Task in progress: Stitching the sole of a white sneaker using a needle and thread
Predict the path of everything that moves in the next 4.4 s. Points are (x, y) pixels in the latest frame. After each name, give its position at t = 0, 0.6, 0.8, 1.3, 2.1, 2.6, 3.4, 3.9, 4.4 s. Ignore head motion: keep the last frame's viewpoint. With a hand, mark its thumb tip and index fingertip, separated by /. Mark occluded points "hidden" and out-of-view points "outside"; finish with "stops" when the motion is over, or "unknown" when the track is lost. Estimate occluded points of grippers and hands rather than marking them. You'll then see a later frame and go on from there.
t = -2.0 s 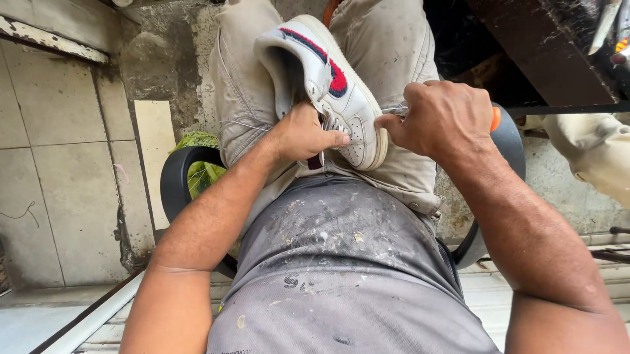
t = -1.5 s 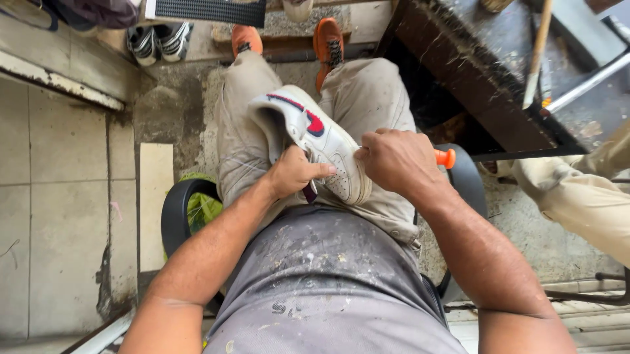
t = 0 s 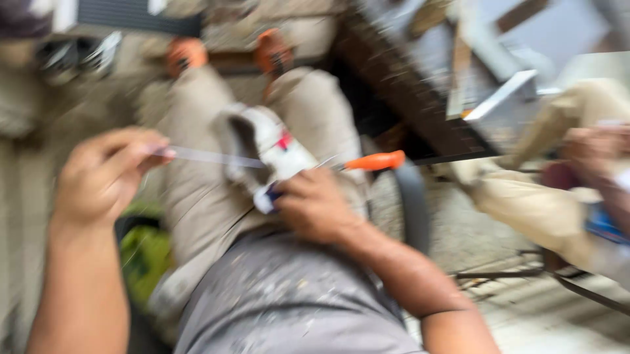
white sneaker with red and navy swoosh: (276, 152) (277, 160) (278, 165) (275, 164) (278, 165) (273, 164) (256, 140) stops
orange-handled stitching awl: (374, 161) (374, 161) (382, 156) (382, 185) (408, 174) (458, 225) (304, 217) stops
white stitching thread: (212, 156) (179, 163) (169, 165) (178, 171) (321, 167) (337, 178) (320, 159) (313, 163) (318, 164)
left hand: (148, 149)/(154, 157) (291, 158)/(280, 183) (292, 164)/(289, 188) (308, 190)/(301, 184) (292, 158)/(279, 178) (280, 161)/(276, 158) (268, 151)/(268, 140) (267, 151)/(267, 140) (268, 159)/(270, 145)
right hand: (278, 208)/(276, 208) (302, 180)/(298, 170) (321, 172)/(327, 174) (321, 180)/(323, 181) (332, 180)/(340, 181) (385, 200)/(376, 194) (319, 170)/(344, 153) (346, 174)/(345, 159) (379, 180)/(376, 181)

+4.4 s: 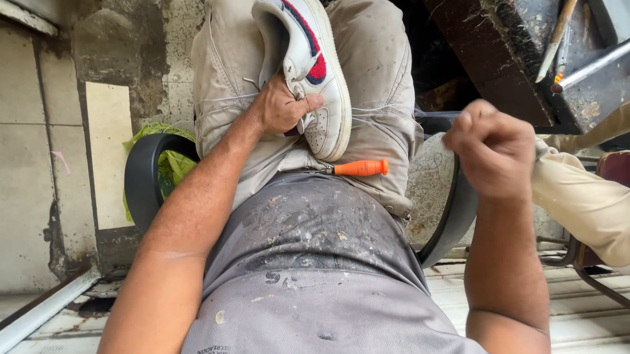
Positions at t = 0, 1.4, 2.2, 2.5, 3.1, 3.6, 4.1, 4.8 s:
orange-handled stitching awl: (360, 168) (360, 168) (360, 168) (360, 168) (360, 168) (360, 168) (360, 168) (359, 181)
white stitching thread: (379, 113) (359, 114) (392, 131) (393, 145) (237, 92) (235, 96) (225, 92) (372, 120)
left hand: (321, 99)/(325, 84) (322, 99)/(321, 87) (228, 85)/(211, 100) (196, 70)/(183, 86) (192, 37)/(190, 67) (208, 49)/(197, 75) (178, 35)/(172, 62) (314, 70)/(316, 71)
right hand: (454, 143)/(451, 144) (373, 125)/(377, 116) unknown

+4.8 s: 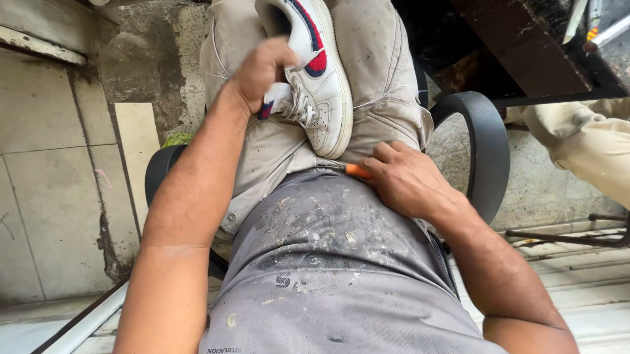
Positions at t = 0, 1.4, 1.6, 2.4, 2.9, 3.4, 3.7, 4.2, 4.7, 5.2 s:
white sneaker with red and navy swoosh: (313, 74) (314, 85) (313, 86) stops
orange-handled stitching awl: (358, 171) (408, 165) (416, 161) (399, 139) (387, 137) (382, 137) (384, 135) (377, 122) (387, 129) (382, 127)
left hand: (301, 61)/(304, 62) (321, 140)/(333, 113) (315, 136)/(332, 118) (316, 135)/(333, 114) (326, 127)/(333, 89) (330, 126)/(334, 95) (332, 132)/(334, 104) (331, 130)/(336, 114) (334, 129)/(333, 123) (331, 125)/(329, 112)
right hand: (363, 177)/(359, 167) (415, 161)/(401, 146) (410, 177)/(397, 150) (409, 145)/(396, 132) (395, 144)/(382, 132) (391, 148)/(378, 142) (398, 152)/(378, 136) (395, 150)/(371, 135) (397, 164)/(372, 138) (392, 164)/(369, 136)

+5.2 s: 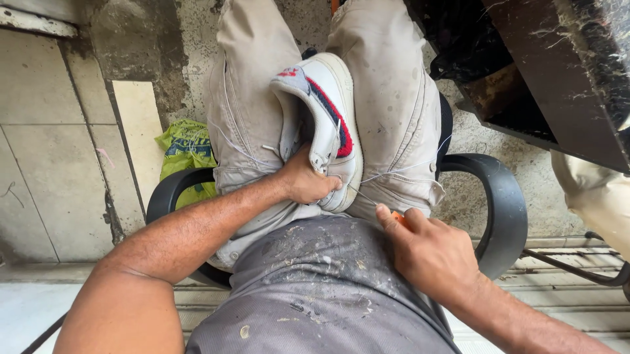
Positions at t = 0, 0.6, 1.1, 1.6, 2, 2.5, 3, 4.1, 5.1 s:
white sneaker with red and navy swoosh: (327, 133) (327, 134) (319, 128) (328, 133) (323, 149) (325, 155) (325, 155) (331, 156) (332, 141)
orange-handled stitching awl: (396, 216) (381, 214) (422, 225) (479, 191) (458, 217) (456, 217) (456, 217) (449, 217) (585, 277)
white stitching thread: (384, 174) (384, 174) (384, 174) (236, 148) (376, 169) (253, 158) (256, 184) hidden (417, 180)
left hand: (342, 181)/(342, 161) (343, 189)/(336, 172) (339, 177)/(338, 163) (349, 183)/(343, 150) (361, 194)/(355, 169) (219, 168)/(223, 160) (235, 139)/(229, 147) (363, 196)/(337, 155) (353, 165)/(335, 142)
right hand: (399, 242)/(380, 209) (374, 227)/(355, 208) (353, 200)/(361, 190) (380, 180)/(393, 167) (379, 184)/(391, 184) (376, 183)/(384, 183) (377, 183)/(384, 183) (378, 186)/(384, 187) (479, 232)/(478, 227)

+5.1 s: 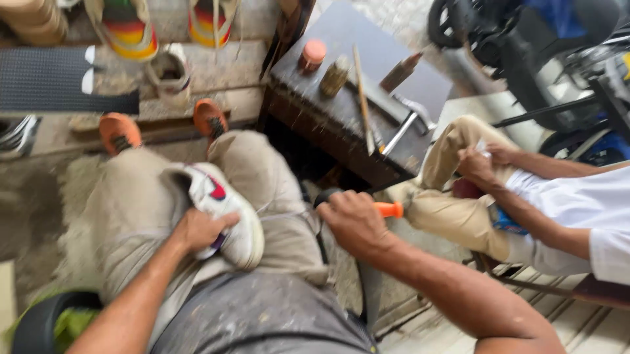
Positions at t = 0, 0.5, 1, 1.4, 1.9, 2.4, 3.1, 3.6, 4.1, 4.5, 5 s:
orange-handled stitching awl: (387, 209) (310, 270) (299, 262) (287, 252) (294, 255) (384, 212) (365, 232) (348, 248) (326, 250) (310, 252) (292, 253)
white stitching thread: (285, 211) (281, 226) (272, 225) (267, 220) (270, 236) (280, 220) (269, 210) (309, 212) (295, 228) (123, 232) (84, 249)
left hand: (237, 216)/(222, 214) (238, 219)/(227, 211) (236, 219)/(228, 210) (236, 219)/(227, 213) (237, 221)/(227, 215) (233, 227)/(232, 216) (230, 229)/(228, 217) (229, 243)/(191, 242) (40, 244)/(39, 260) (23, 204)/(33, 226) outside
right hand: (329, 216)/(327, 214) (295, 232)/(305, 215) (279, 228)/(281, 225) (276, 218)/(278, 220) (283, 276)/(283, 267) (318, 215)/(332, 226) (271, 191)/(272, 157) (340, 222)/(355, 207) unknown

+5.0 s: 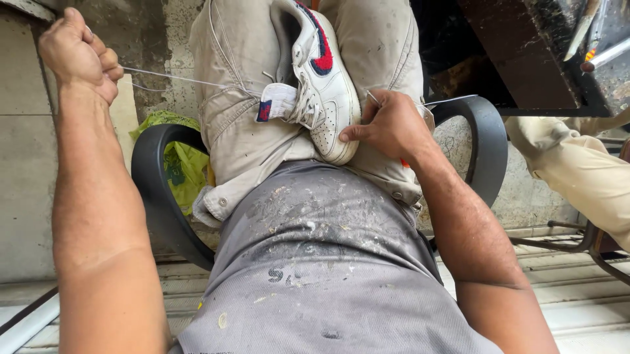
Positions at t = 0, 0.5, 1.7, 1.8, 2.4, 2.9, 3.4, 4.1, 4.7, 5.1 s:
white sneaker with red and navy swoosh: (319, 83) (326, 83) (341, 84) (341, 85) (343, 86) (335, 85) (329, 79) (330, 75) (332, 81) (327, 76)
orange-handled stitching awl: (405, 161) (423, 188) (425, 183) (429, 181) (437, 149) (428, 152) (405, 144) (400, 149) (423, 159) (438, 165)
white stitching thread: (187, 80) (392, 115) (399, 125) stops
left hand: (70, 17)/(79, 44) (143, 16)/outside (344, 137)/(359, 109) (344, 137)/(359, 109) (348, 135)/(363, 117) (356, 132)/(356, 105) (353, 136)/(351, 111) (344, 134)/(351, 134) (335, 142)/(343, 131) (343, 129)/(346, 112)
right hand: (340, 140)/(372, 125) (404, 148)/(430, 111) (419, 187)/(415, 160) (422, 183)/(418, 158) (439, 154)/(422, 140) (429, 159)/(415, 140) (422, 162)/(406, 138) (414, 172)/(400, 147) (402, 167)/(389, 143) (379, 146)/(376, 139)

